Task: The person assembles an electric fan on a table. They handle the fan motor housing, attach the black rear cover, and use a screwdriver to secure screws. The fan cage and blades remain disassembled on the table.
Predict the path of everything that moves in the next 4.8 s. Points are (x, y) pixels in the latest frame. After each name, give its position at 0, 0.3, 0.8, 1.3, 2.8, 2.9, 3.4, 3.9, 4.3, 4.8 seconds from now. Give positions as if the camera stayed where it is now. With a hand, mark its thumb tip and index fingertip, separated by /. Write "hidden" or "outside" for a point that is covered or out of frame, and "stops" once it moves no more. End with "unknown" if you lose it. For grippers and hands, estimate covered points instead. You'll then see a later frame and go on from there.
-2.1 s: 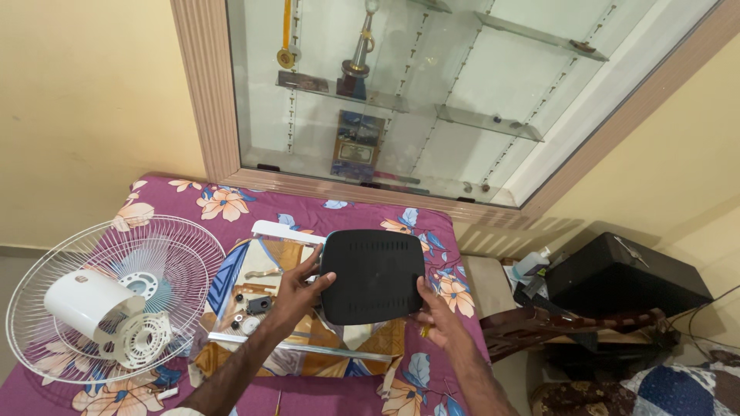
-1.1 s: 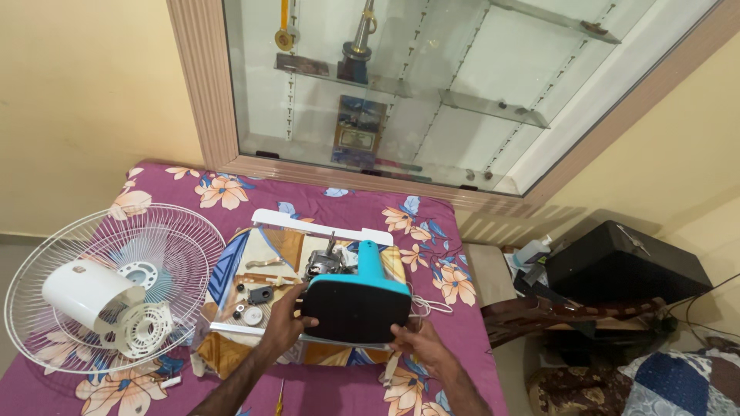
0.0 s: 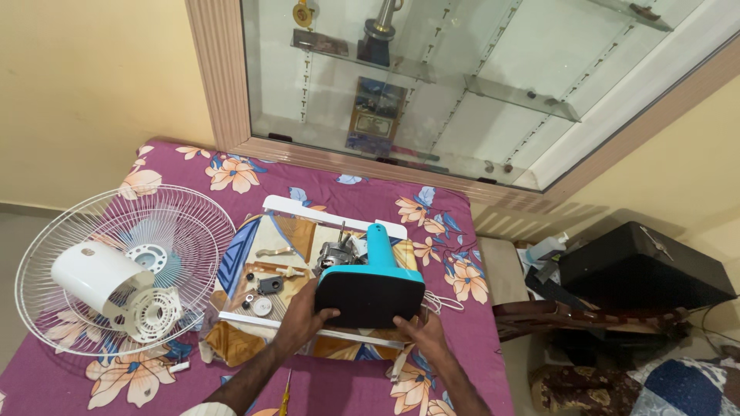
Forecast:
left hand: (339, 313)/(329, 279) (335, 317)/(321, 291) (331, 317)/(322, 295) (331, 321)/(321, 297) (333, 294)/(321, 274) (333, 295)/(320, 273) (300, 311)/(297, 298) (262, 329)/(264, 323) (261, 340)/(262, 332) (266, 352)/(265, 343)
right hand: (395, 319)/(402, 306) (393, 324)/(404, 306) (387, 324)/(392, 309) (397, 333)/(403, 304) (399, 311)/(407, 302) (399, 314)/(407, 303) (403, 324)/(411, 305) (410, 330)/(416, 315) (409, 336)/(414, 328) (398, 350)/(398, 342)

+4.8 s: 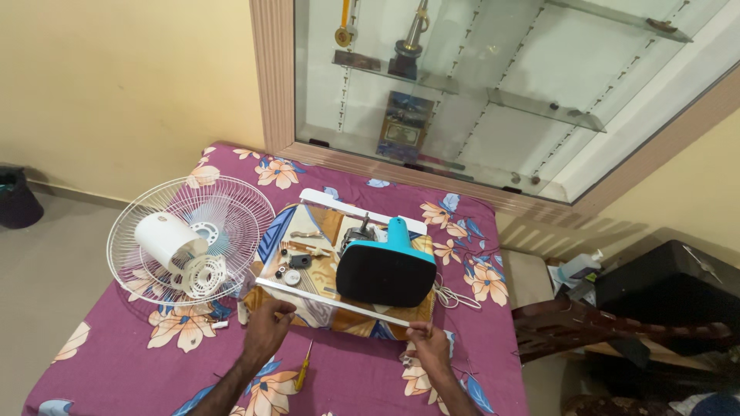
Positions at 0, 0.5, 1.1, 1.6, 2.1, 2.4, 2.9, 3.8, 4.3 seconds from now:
yellow-handled screwdriver: hidden (410, 325) (375, 330) (375, 343) (372, 341) (380, 345) (386, 350) (401, 326) (402, 316)
small black rubber foot with screw: hidden hidden (283, 277) (283, 277) (283, 277) (281, 277) hidden hidden (373, 307)
left hand: (291, 314)/(292, 308) (289, 299)/(289, 293) (279, 267)/(280, 262) (280, 268)/(283, 263) (277, 274)/(282, 268) (277, 282)/(284, 276) (279, 283)/(283, 275) (359, 329)/(374, 319) (365, 321)/(374, 313)
right hand: (410, 331)/(411, 325) (392, 330)/(392, 325) (358, 333)/(362, 328) (359, 344)/(362, 339) (357, 346)/(359, 341) (363, 348)/(365, 343) (370, 353)/(372, 348) (381, 321)/(377, 315) (380, 315)/(376, 310)

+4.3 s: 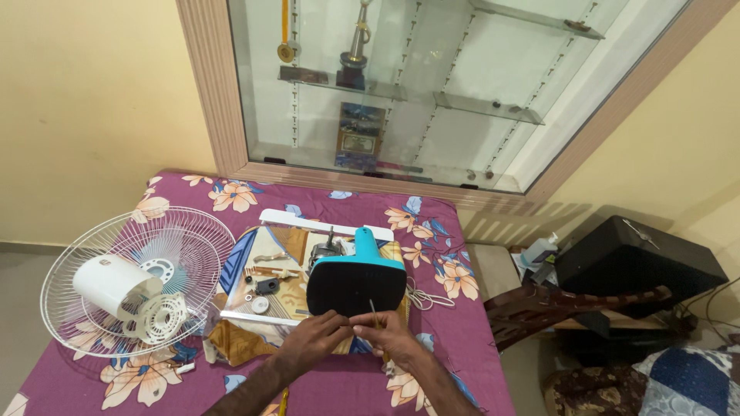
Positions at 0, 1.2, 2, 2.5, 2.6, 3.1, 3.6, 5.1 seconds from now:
yellow-handled screwdriver: (378, 327) hidden hidden (348, 282) (353, 281) (348, 292) (343, 303) (340, 303)
small black rubber foot with screw: (348, 322) (329, 276) stops
left hand: (341, 338)/(349, 329) (325, 278)/(333, 263) stops
right hand: (356, 330)/(352, 325) (330, 284)/(345, 271) (324, 283)/(335, 279) (330, 275)/(342, 278) (331, 276)/(344, 282) (347, 286)/(346, 274) (337, 302)/(339, 294) (333, 303)/(341, 298)

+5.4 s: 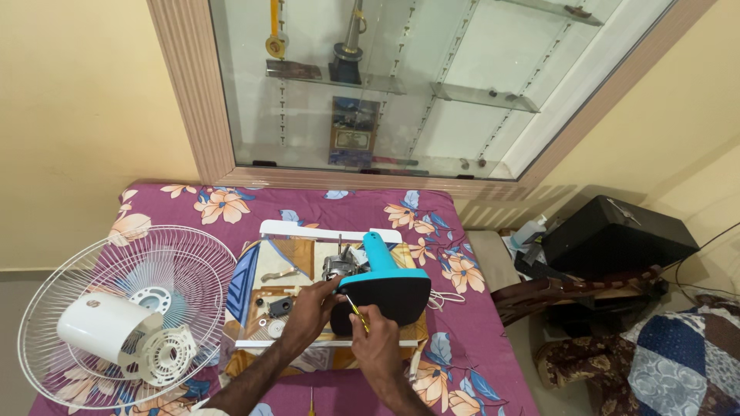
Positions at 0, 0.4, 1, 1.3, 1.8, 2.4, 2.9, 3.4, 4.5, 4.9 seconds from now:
yellow-handled screwdriver: (363, 321) (355, 320) (355, 314) (359, 327) (350, 310) (349, 312) (339, 325) (336, 339) (340, 354) (359, 353)
small black rubber foot with screw: (259, 302) (259, 302) (259, 302) (259, 302) (259, 302) (259, 302) (259, 302) (259, 302) (262, 316) hidden
left hand: (343, 296)/(346, 277) (343, 297)/(344, 278) (343, 297)/(346, 280) (340, 297)/(344, 278) (336, 295)/(340, 274) (338, 294)/(339, 275) (321, 303)/(322, 286) (255, 305)/(258, 292) (273, 315)/(271, 308) (335, 356)/(333, 347)
right hand: (353, 314)/(358, 314) (358, 312)/(352, 319) (351, 313)/(358, 322) (357, 310)/(353, 319) (352, 308)/(351, 320) (348, 309)/(344, 319) (334, 325)/(337, 331) (328, 340)/(330, 343) (333, 356)/(334, 358) (341, 362)/(340, 353)

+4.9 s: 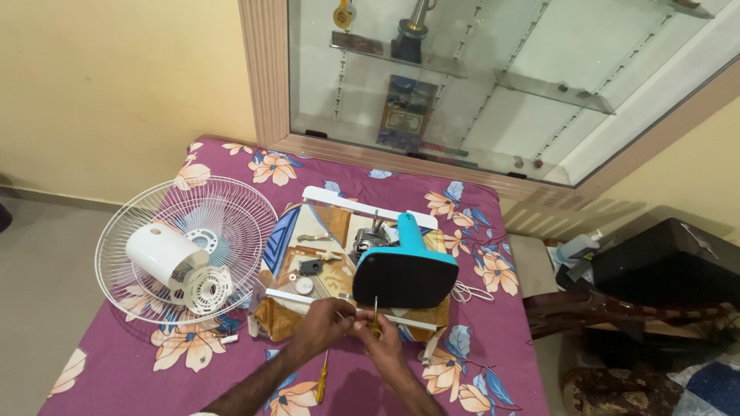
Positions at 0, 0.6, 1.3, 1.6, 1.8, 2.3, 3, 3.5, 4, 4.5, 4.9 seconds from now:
turquoise fan stand with black base cover: (406, 274) (406, 274) (406, 274) (406, 274) (406, 274) (406, 274) (411, 281) (410, 256) (426, 255) stops
yellow-handled screwdriver: (376, 324) (432, 348) (463, 364) (468, 361) (466, 359) (464, 359) (461, 311) (478, 296) (479, 308) (482, 314) (484, 306)
small black rubber foot with screw: hidden hidden hidden hidden hidden hidden hidden (358, 216) (376, 210) (385, 212) (384, 211)
small black rubber foot with screw: hidden hidden (447, 370) (450, 368) (446, 362) (447, 354) hidden hidden (475, 299) (482, 303) (476, 298)
left hand: (352, 322)/(352, 313) (401, 344)/(401, 339) (426, 357)/(429, 359) (432, 357)/(430, 359) (429, 352)/(430, 360) (419, 344)/(421, 349) (378, 297)/(360, 290) (410, 282)/(396, 275) (431, 289)/(418, 278) stops
right hand: (357, 328)/(357, 320) (408, 349)/(407, 344) (444, 364)/(437, 358) (446, 362)/(439, 356) (444, 361)/(438, 356) (441, 354)/(439, 351) (444, 312)/(441, 309) (457, 294)/(454, 291) (463, 303)/(461, 297) (467, 305)/(465, 299) (463, 300)/(468, 293)

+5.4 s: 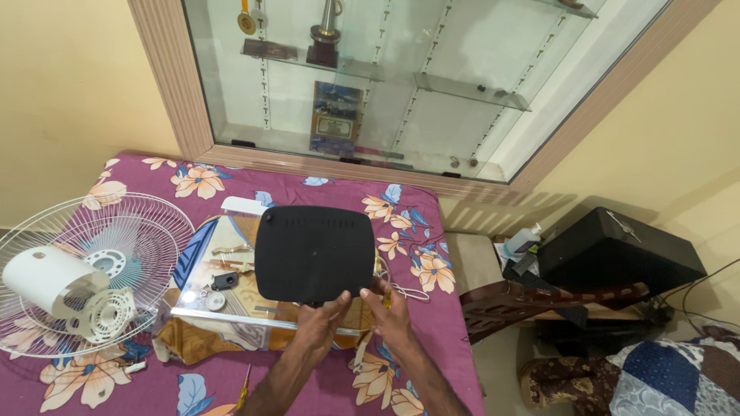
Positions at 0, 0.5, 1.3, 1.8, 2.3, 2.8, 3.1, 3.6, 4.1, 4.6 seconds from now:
yellow-handled screwdriver: (385, 298) (387, 299) (395, 323) (391, 323) (378, 311) stops
small black rubber foot with screw: (269, 217) (275, 210) (282, 213) (288, 210) (293, 214) stops
right hand: (364, 292)/(369, 281) (364, 295)/(365, 288) (386, 315)/(389, 309) (383, 318)/(385, 309) (378, 313)/(383, 318) (377, 314)/(385, 318) (375, 307)/(384, 319) (376, 311)/(384, 317) (374, 315)/(380, 315) (374, 319)/(381, 314)

